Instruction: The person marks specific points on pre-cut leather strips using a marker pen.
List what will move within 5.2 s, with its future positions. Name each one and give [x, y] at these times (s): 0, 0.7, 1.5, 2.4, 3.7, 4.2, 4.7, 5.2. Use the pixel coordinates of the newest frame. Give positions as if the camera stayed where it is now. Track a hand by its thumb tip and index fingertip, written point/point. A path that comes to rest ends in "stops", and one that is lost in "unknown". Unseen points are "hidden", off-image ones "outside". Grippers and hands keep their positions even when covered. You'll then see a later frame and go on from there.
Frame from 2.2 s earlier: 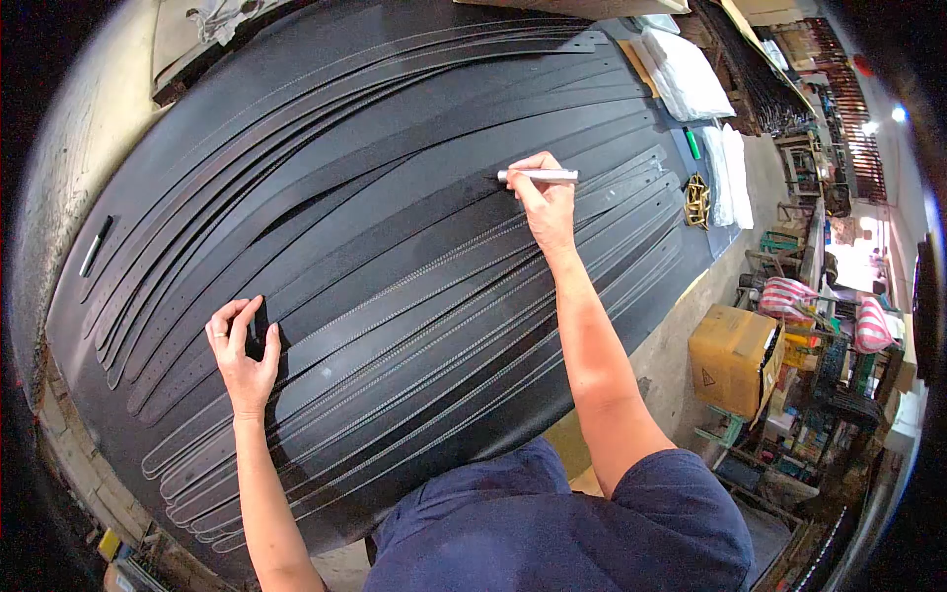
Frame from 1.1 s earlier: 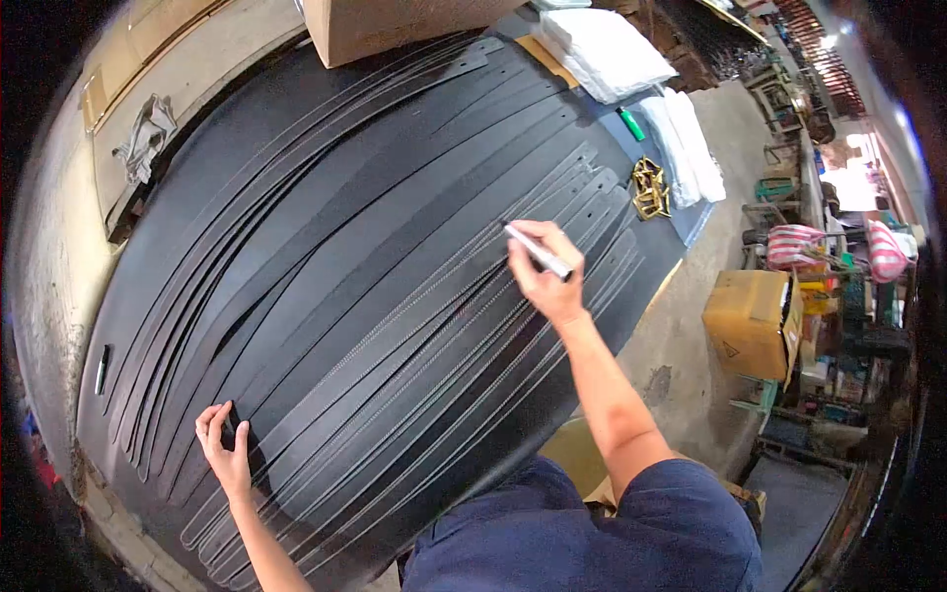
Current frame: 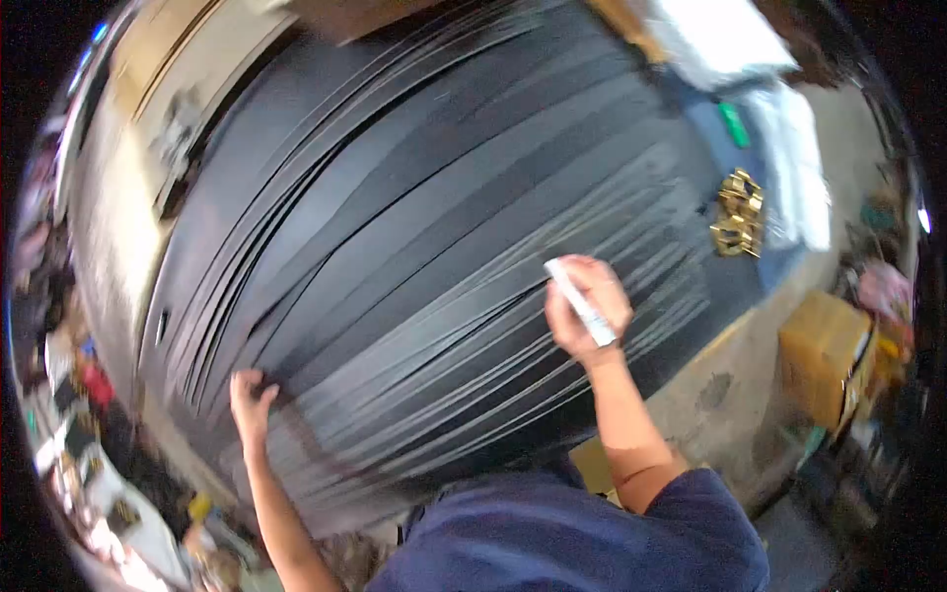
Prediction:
silver marker pen: [580, 302] [585, 278] [566, 285] [580, 281] [454, 337] [461, 340] stops
black leather belt strip: [432, 237] [409, 265] [400, 262] [368, 290] [412, 303] [438, 305] stops
black leather belt strip: [385, 181] [385, 181] [385, 181] [385, 181] [385, 181] [424, 166] [428, 227] [406, 245]
black leather belt strip: [391, 192] [391, 192] [391, 192] [391, 192] [391, 192] [425, 174] [417, 207] [390, 230]
left hand: [273, 392]/[257, 381] [272, 394]/[256, 384] [273, 393]/[257, 383] [273, 396]/[256, 390] [259, 377]/[249, 366] [311, 301]/[290, 273] [313, 358]/[300, 332] [263, 403]/[243, 389]
right hand: [551, 282]/[557, 268] [563, 266]/[568, 245] [553, 266]/[550, 250] [561, 258]/[561, 241] [441, 337]/[428, 320] [446, 334]/[435, 320] [449, 336]/[440, 320] [453, 331]/[439, 315]

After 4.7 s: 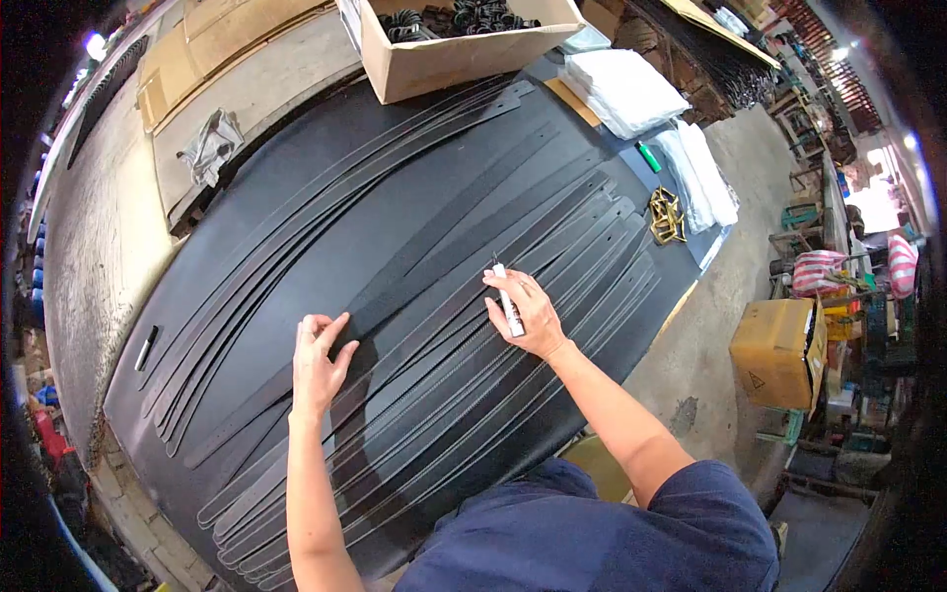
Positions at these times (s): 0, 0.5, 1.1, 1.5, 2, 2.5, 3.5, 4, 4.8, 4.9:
silver marker pen: [507, 299] [505, 298] [494, 268] [430, 213] [427, 217] [429, 219] [475, 283] [521, 239] [543, 199] [560, 195]
black leather belt strip: [411, 286] [387, 305] [409, 292] stops
black leather belt strip: [402, 266] [368, 293] [367, 267] [387, 267] stops
left hand: [352, 346]/[345, 316] [271, 424]/[250, 404] [252, 434]/[239, 408] [267, 425]/[249, 407] [267, 426]/[250, 407] [264, 424]/[250, 406] [261, 425]/[249, 407] [271, 413]/[251, 388] [282, 383]/[272, 359] [282, 381]/[273, 358]
right hand: [489, 302]/[489, 279] [490, 301]/[486, 278] [471, 266]/[464, 249] [407, 217]/[410, 219] [403, 219]/[407, 222] [405, 221]/[409, 221] [452, 281]/[446, 257] [503, 239]/[497, 217] [536, 193]/[531, 173] [550, 182]/[549, 171]

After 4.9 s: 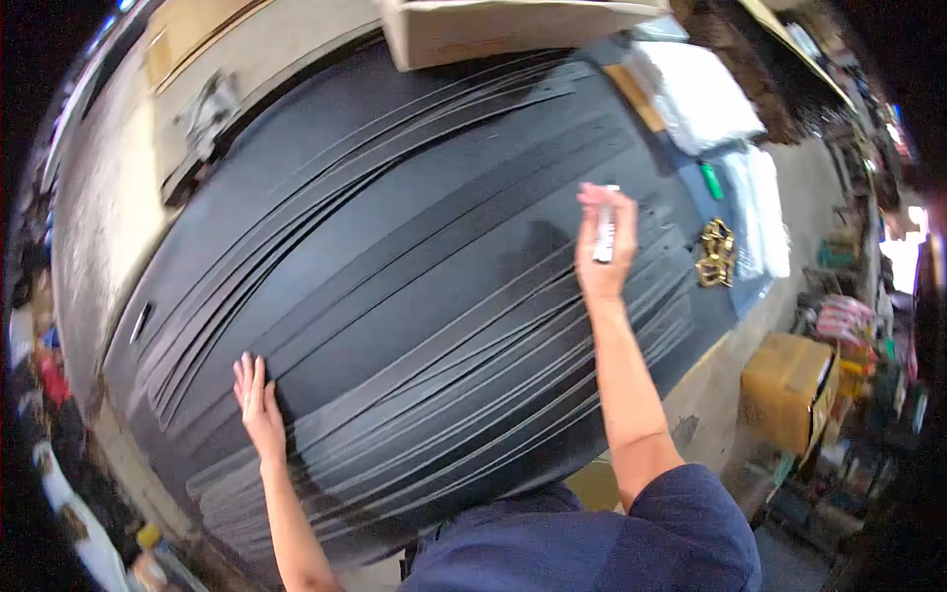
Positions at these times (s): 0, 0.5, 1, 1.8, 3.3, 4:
silver marker pen: [605, 225] [591, 221] [558, 288] [513, 318] [337, 427] [342, 446]
left hand: [267, 384]/[259, 359] [256, 430]/[243, 410] [246, 455]/[229, 439] [227, 450]/[210, 439] [261, 425]/[247, 398] [272, 399]/[256, 382]
right hand: [596, 205]/[597, 192] [577, 202]/[579, 187] [538, 270]/[530, 262] [491, 305]/[488, 296] [324, 419]/[320, 403] [332, 432]/[311, 423]

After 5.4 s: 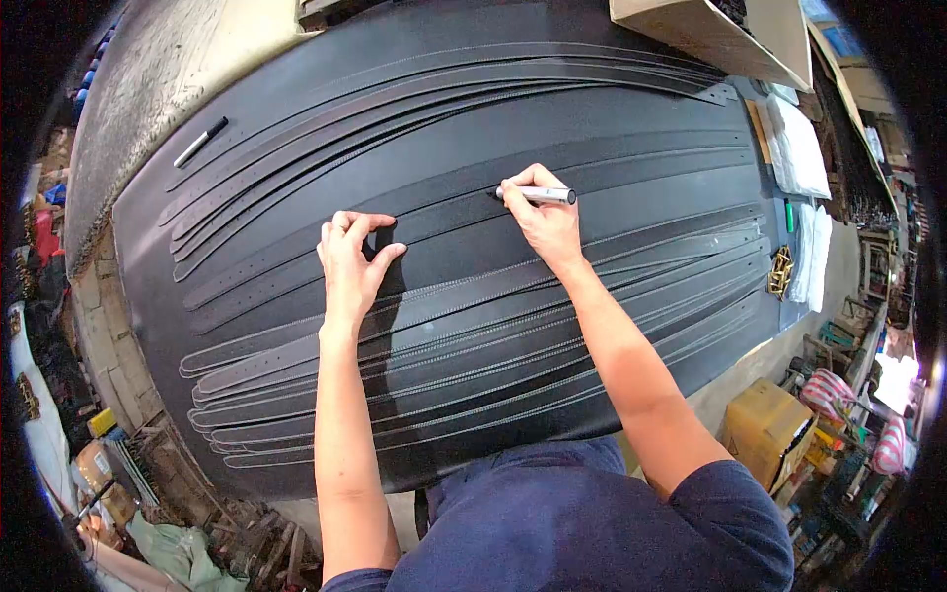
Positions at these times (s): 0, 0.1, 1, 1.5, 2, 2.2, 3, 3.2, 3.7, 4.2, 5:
silver marker pen: [536, 194] [535, 196] [533, 200] [578, 210] [665, 250] [660, 305] [652, 317] stops
black leather belt strip: [462, 212] [462, 212] [462, 212] [508, 193] [551, 240] [544, 276] [546, 287] [546, 287] [546, 287] [546, 287] hidden
black leather belt strip: [453, 185] [453, 185] [453, 185] [453, 185] [453, 185] [453, 185] [500, 161] [508, 165] [521, 176] [521, 177] [507, 180]
left hand: [401, 250]/[387, 224] [401, 250]/[387, 224] [400, 249]/[390, 220] [399, 252]/[388, 234] [367, 325]/[365, 313] [376, 383]/[365, 369] [478, 196]/[477, 159] [476, 195]/[477, 164] [458, 216]/[465, 187] [459, 216]/[464, 187] [480, 214]/[483, 184]
right hand: [501, 184]/[508, 192] [500, 185]/[508, 193] [502, 192]/[505, 199] [567, 209]/[565, 186] [660, 244]/[659, 230] [647, 301]/[656, 283] [639, 302]/[650, 289] [636, 302]/[646, 289] [632, 306]/[646, 288] [629, 306]/[646, 288] [663, 292]/[647, 279]

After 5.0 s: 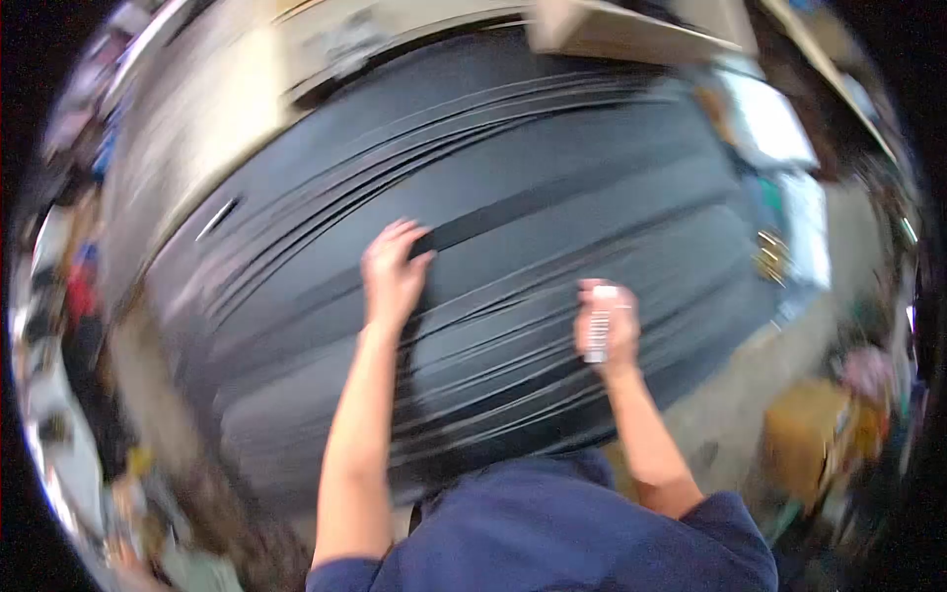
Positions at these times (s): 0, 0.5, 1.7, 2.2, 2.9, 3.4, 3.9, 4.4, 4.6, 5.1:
silver marker pen: [599, 326] [597, 324] [602, 317] [574, 255] [604, 277] [605, 274] [614, 271] [606, 249] [572, 184] [611, 208]
black leather belt strip: [473, 223] [424, 244] [426, 252] [437, 317] [504, 288] stops
bunch of black leather strips: [407, 155] [407, 155] [407, 155] [407, 155] [407, 155] [440, 159] [443, 180] [467, 214] [469, 212] [477, 209]
left hand: [429, 257]/[424, 232] [422, 261]/[413, 238] [419, 262]/[418, 254] [443, 330]/[441, 320] [404, 176]/[389, 144] [436, 162]/[415, 148] [440, 184]/[443, 165] [487, 244]/[490, 203] [486, 249]/[491, 208] [337, 303]/[320, 267]
right hand: [606, 296]/[590, 287] [592, 305]/[585, 290] [593, 301]/[587, 283] [560, 248]/[553, 230] [587, 268]/[590, 251] [592, 267]/[593, 249] [602, 262]/[605, 246] [596, 240]/[598, 218] [557, 184]/[563, 163] [585, 208]/[608, 185]

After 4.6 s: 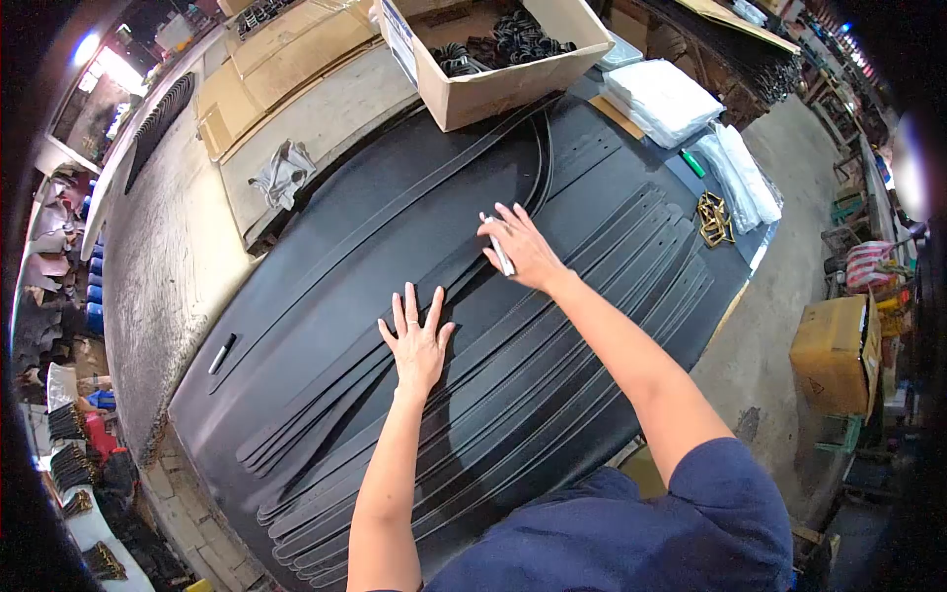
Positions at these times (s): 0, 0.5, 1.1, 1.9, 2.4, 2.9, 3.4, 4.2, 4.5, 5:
silver marker pen: [497, 246] [542, 251] [544, 240] [544, 241] [538, 254] [475, 279] [535, 232] [524, 216] [553, 229] [574, 324]
bunch of black leather strips: [432, 296] [437, 291] [391, 334] [419, 309] [419, 309] [419, 309] [419, 309] [420, 274] [386, 289] [386, 289]
black leather belt strip: [361, 232] [361, 232] [361, 232] [371, 241] [401, 342] [472, 328] [399, 298] [376, 271] stops
left hand: [448, 326]/[440, 291] [341, 407]/[318, 379] [326, 431]/[293, 404] [328, 273]/[326, 260] [361, 357]/[362, 351] [340, 392]/[338, 377] [244, 455]/[237, 423] [326, 381]/[322, 361] [357, 388]/[350, 368] [346, 417]/[331, 393]
right hand: [486, 250]/[483, 231] [519, 261]/[531, 233] [523, 244]/[529, 221] [530, 245]/[534, 221] [526, 248]/[527, 230] [471, 270]/[454, 262] [536, 229]/[520, 210] [517, 220]/[510, 195] [534, 227]/[537, 208] [562, 314]/[564, 324]

